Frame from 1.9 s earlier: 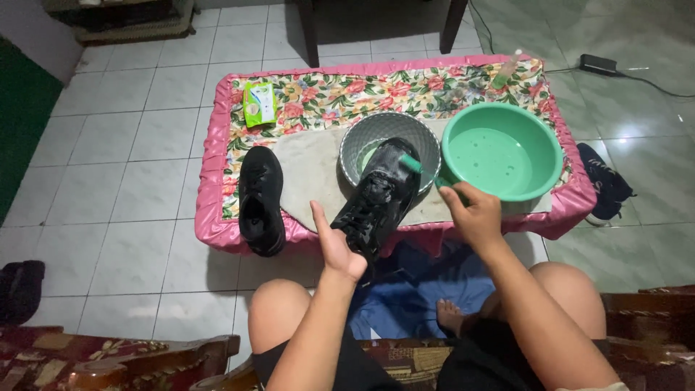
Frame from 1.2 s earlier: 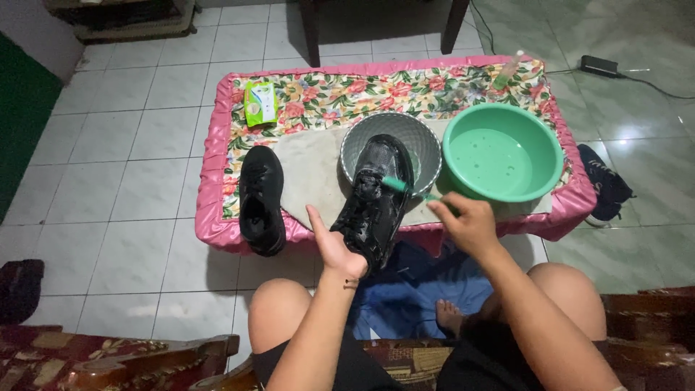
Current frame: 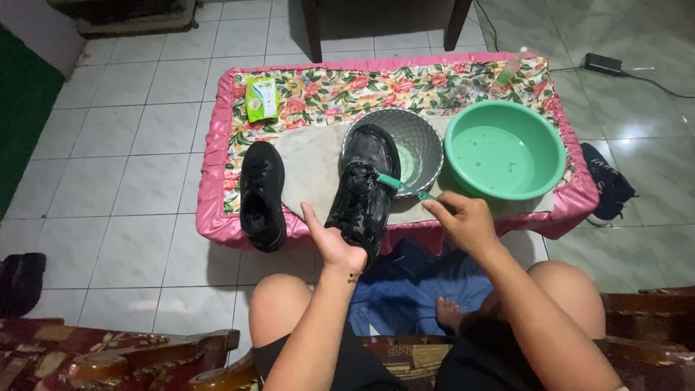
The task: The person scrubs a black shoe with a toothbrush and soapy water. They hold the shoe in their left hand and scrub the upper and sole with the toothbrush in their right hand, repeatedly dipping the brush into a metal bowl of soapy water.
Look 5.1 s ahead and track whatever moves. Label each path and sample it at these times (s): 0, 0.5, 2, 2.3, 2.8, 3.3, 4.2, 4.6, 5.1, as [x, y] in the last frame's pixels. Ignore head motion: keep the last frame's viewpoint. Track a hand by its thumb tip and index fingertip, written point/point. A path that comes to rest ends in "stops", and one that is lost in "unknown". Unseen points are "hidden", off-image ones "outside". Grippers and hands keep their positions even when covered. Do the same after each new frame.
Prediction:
black lace-up shoe: [364, 193] [362, 193] [352, 184] [352, 186] [353, 179] [342, 186] [353, 194] [356, 202] [354, 206]
green toothbrush: [416, 192] [413, 197] [396, 217] [396, 212] [464, 156] [408, 169] [416, 186] [413, 183] [407, 195]
left hand: [301, 201]/[351, 192] [299, 200]/[349, 192] [286, 205]/[317, 186] [298, 205]/[326, 188] [312, 200]/[336, 179] [395, 224]/[373, 216] [399, 226]/[383, 222] [400, 239]/[385, 229] [401, 227]/[385, 199]
right hand: [427, 202]/[433, 210] [424, 206]/[433, 213] [405, 221]/[405, 228] [401, 218]/[407, 228] [472, 179]/[474, 158] [418, 182]/[404, 166] [433, 185]/[433, 189] [428, 183]/[432, 188] [421, 195]/[431, 194]

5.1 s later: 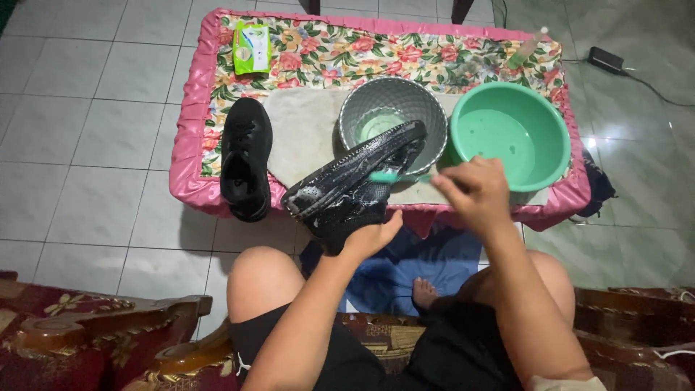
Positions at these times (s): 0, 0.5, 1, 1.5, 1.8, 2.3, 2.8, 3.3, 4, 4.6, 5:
black lace-up shoe: [354, 185] [355, 186] [351, 178] [352, 170] [352, 172] [352, 170] [351, 173] [354, 178] [354, 186] stops
green toothbrush: [413, 178] [414, 172] [425, 165] [402, 180] [420, 165] [442, 146] [434, 149] [365, 221] [364, 234] [392, 210] [388, 202]
left hand: [404, 212]/[389, 180] [402, 213]/[389, 197] [394, 223]/[380, 225] [387, 215]/[376, 222] [385, 210]/[376, 218] [378, 216]/[374, 229] [385, 225]/[374, 239] [392, 219]/[388, 217] [389, 215]/[387, 220] [391, 216]/[395, 210] [394, 214]/[404, 203]
right hand: [428, 179]/[439, 180] [426, 176]/[437, 178] [435, 169]/[441, 177] [411, 187]/[418, 190] [430, 170]/[436, 177] [455, 156]/[458, 167] [451, 159]/[448, 175] [383, 220]/[396, 214] [386, 228]/[409, 225] [413, 210]/[434, 205] [405, 207]/[424, 202]

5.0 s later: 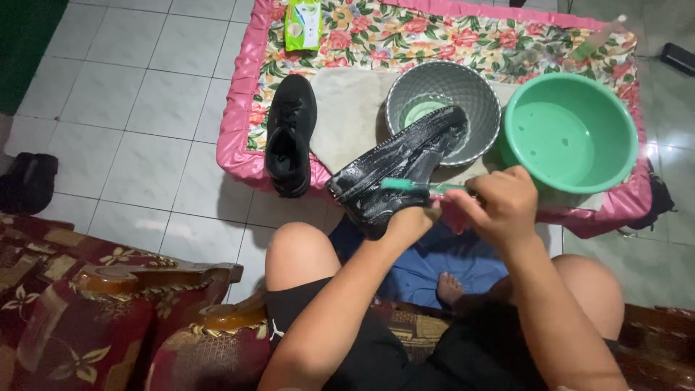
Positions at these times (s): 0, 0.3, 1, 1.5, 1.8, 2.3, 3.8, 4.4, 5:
black lace-up shoe: [395, 168] [398, 169] [395, 171] [392, 169] [395, 168] [395, 170] [423, 134] [481, 211] [549, 227]
green toothbrush: [431, 187] [396, 212] [427, 190] [447, 163] [418, 202] [423, 200] [489, 154] [552, 154] outside
left hand: [429, 202]/[440, 192] [446, 215]/[437, 216] [439, 199]/[429, 193] [445, 198]/[434, 191] [425, 206]/[416, 198] [426, 212]/[418, 207] [389, 163]/[399, 152] [474, 305]/[465, 282] [417, 281]/[403, 276]
right hand: [449, 193]/[469, 190] [415, 214]/[438, 212] [444, 197]/[467, 198] [460, 176]/[476, 183] [435, 206]/[457, 202] [442, 206]/[464, 202] [482, 173]/[503, 157] [509, 174]/[514, 181] outside

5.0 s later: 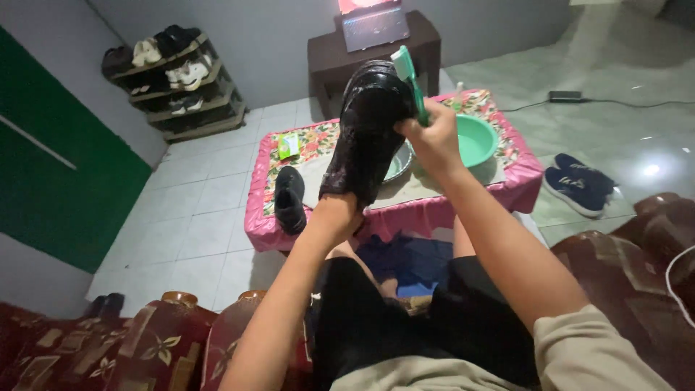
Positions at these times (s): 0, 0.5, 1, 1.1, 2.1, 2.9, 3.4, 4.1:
black lace-up shoe: [367, 133] [353, 89] [305, 94] [301, 100] [316, 174] [356, 184] [351, 184] [362, 179]
green toothbrush: [414, 87] [393, 71] [380, 61] [377, 59] [379, 135] [371, 168] [373, 175] [371, 165]
left hand: [355, 208]/[348, 209] [347, 142]/[354, 129] [302, 126]/[298, 116] [293, 142]/[287, 131] [317, 194]/[314, 191] [360, 214]/[359, 214] [356, 209]/[357, 208] [363, 205]/[366, 203]
right hand: [396, 120]/[406, 127] [367, 32]/[383, 29] unknown

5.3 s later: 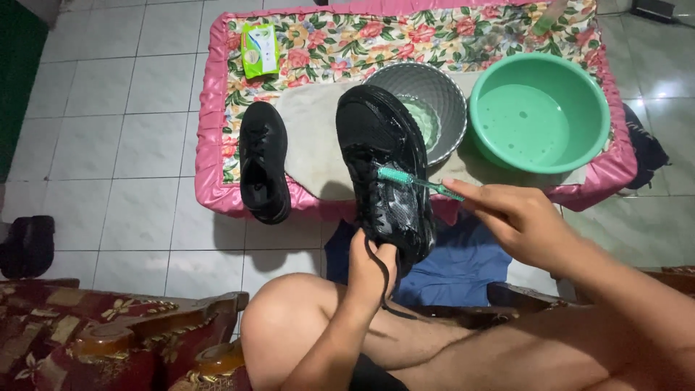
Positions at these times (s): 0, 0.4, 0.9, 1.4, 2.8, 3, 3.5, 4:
black lace-up shoe: [386, 174] [377, 166] [398, 172] [395, 185] [359, 186] [343, 187] [331, 192] [332, 190]
green toothbrush: [426, 185] [423, 201] [430, 189] [415, 222] [417, 233] [422, 243] [420, 232] [427, 230]
left hand: [390, 233]/[393, 221] [382, 233]/[388, 233] [390, 246]/[393, 248] [399, 229]/[401, 203] [358, 207]/[380, 191] [357, 207]/[378, 191] [356, 207]/[378, 194] [376, 229]/[388, 227]
right hand: [472, 211]/[446, 184] [474, 220]/[448, 195] [473, 216]/[451, 188] [461, 235]/[435, 214] [450, 242]/[465, 244] [457, 250]/[476, 253] [456, 241]/[473, 243] [457, 238]/[479, 235]

